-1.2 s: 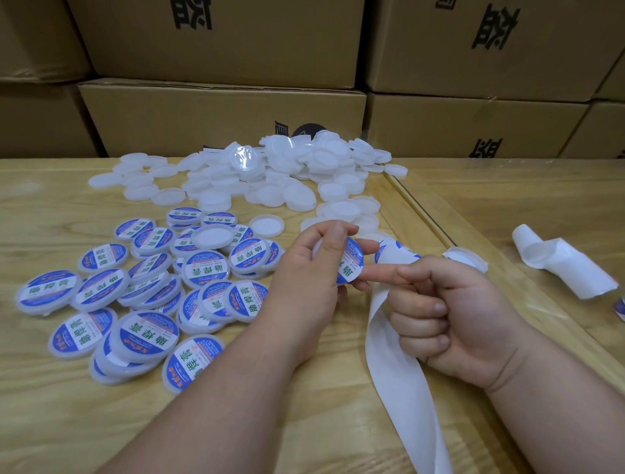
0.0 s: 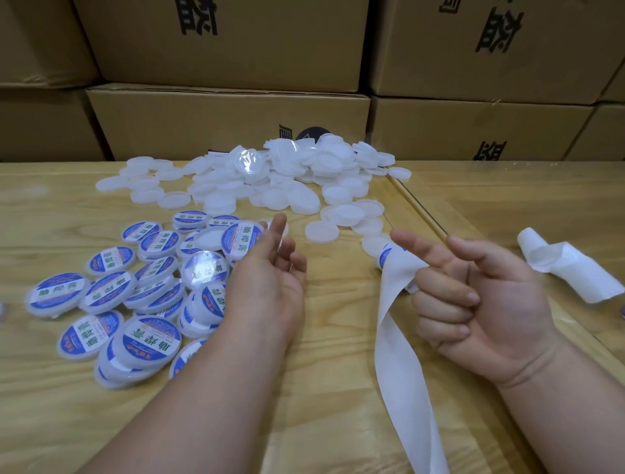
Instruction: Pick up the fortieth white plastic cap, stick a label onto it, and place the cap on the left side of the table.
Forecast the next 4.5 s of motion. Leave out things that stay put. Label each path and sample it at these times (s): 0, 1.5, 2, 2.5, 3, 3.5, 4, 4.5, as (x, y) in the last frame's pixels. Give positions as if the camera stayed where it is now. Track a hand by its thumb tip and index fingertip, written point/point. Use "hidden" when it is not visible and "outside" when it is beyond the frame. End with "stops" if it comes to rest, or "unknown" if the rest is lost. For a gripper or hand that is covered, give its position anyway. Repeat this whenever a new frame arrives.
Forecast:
white plastic cap: (321, 232) hidden (332, 261) (312, 294) (313, 273) (326, 281) (318, 275) (309, 270)
label roll with trailing backing strip: (398, 260) (398, 267) (394, 271) (366, 278) (360, 268) (367, 267) (367, 262) (366, 253)
round blue sticker label: hidden hidden hidden (353, 268) (353, 263) (360, 262) (355, 259) (342, 251)
left hand: (282, 229)/(282, 223) (347, 239)/(334, 212) (354, 266)/(339, 224) (349, 278)/(331, 274) (335, 261)/(333, 252) (363, 269)/(359, 257) (351, 262)/(349, 255) (335, 255)/(334, 248)
right hand: (453, 245)/(393, 237) (400, 281)/(407, 302) (399, 289)/(414, 303) (354, 289)/(346, 290) (368, 303)/(341, 277) (353, 283)/(351, 284) (359, 281)/(345, 272) (370, 284)/(356, 264)

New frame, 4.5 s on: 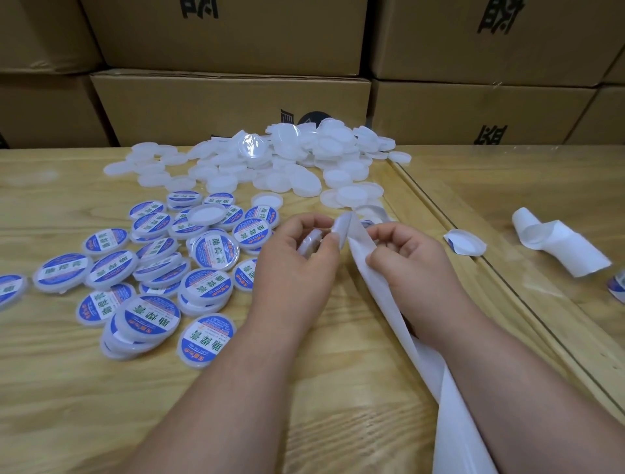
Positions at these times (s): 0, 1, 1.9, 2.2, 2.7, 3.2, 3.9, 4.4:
white plastic cap: (311, 242) (303, 242) (320, 242) (320, 244) (323, 246) (318, 246) (286, 231) (258, 221)
round blue sticker label: (342, 227) (338, 231) (334, 238) (328, 241) (325, 245) (319, 245) (286, 231) (258, 220)
left hand: (335, 230)/(334, 223) (318, 236)/(326, 214) (307, 217)/(329, 211) (307, 227)/(328, 213) (318, 231)/(330, 214) (318, 256)/(327, 219) (258, 209)/(270, 198) (232, 228)/(162, 213)
right hand: (368, 258)/(355, 239) (359, 249)/(350, 239) (374, 237)/(360, 246) (372, 234)/(349, 247) (374, 233)/(344, 250) (375, 233)/(335, 253) (435, 218)/(417, 213) (429, 223)/(416, 218)

